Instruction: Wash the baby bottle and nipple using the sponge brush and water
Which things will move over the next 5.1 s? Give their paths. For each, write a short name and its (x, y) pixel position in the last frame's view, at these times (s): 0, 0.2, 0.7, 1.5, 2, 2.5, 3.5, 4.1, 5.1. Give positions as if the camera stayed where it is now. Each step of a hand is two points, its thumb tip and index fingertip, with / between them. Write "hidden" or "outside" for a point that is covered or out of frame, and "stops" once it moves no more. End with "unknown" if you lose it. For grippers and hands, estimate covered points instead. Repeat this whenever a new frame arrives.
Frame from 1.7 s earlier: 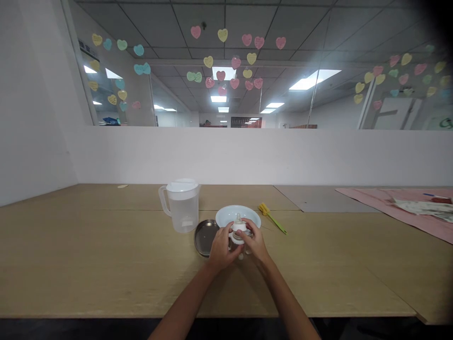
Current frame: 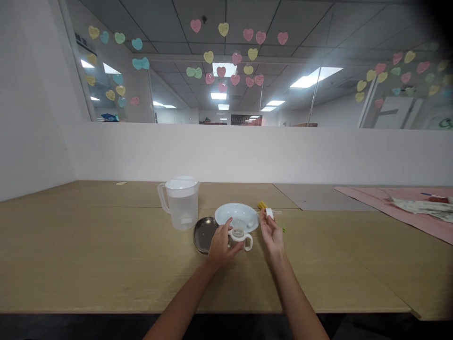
bottle nipple with white collar: (270, 213) (263, 213) (254, 215) (254, 219) (247, 219) (254, 216) (259, 216) (250, 223) (240, 226)
left hand: (241, 242)/(232, 219) (241, 242)/(232, 219) (241, 242)/(233, 219) (241, 244)/(236, 230) (241, 244)/(238, 229) (239, 241)/(238, 227) (239, 240)/(238, 227) (239, 240)/(238, 227) (193, 211)/(169, 206)
right hand: (268, 216)/(270, 213) (260, 216)/(267, 211) (250, 219)/(258, 214) (255, 222)/(257, 216) (249, 221)/(252, 215) (252, 218)/(256, 213) (256, 221)/(251, 212) (249, 225)/(253, 210) (253, 222)/(256, 216)

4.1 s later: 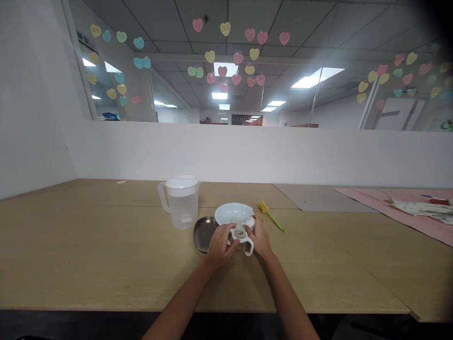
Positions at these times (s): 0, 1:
bottle nipple with white collar: (250, 223) (240, 226)
left hand: (238, 240)/(237, 227) (193, 210)/(169, 205)

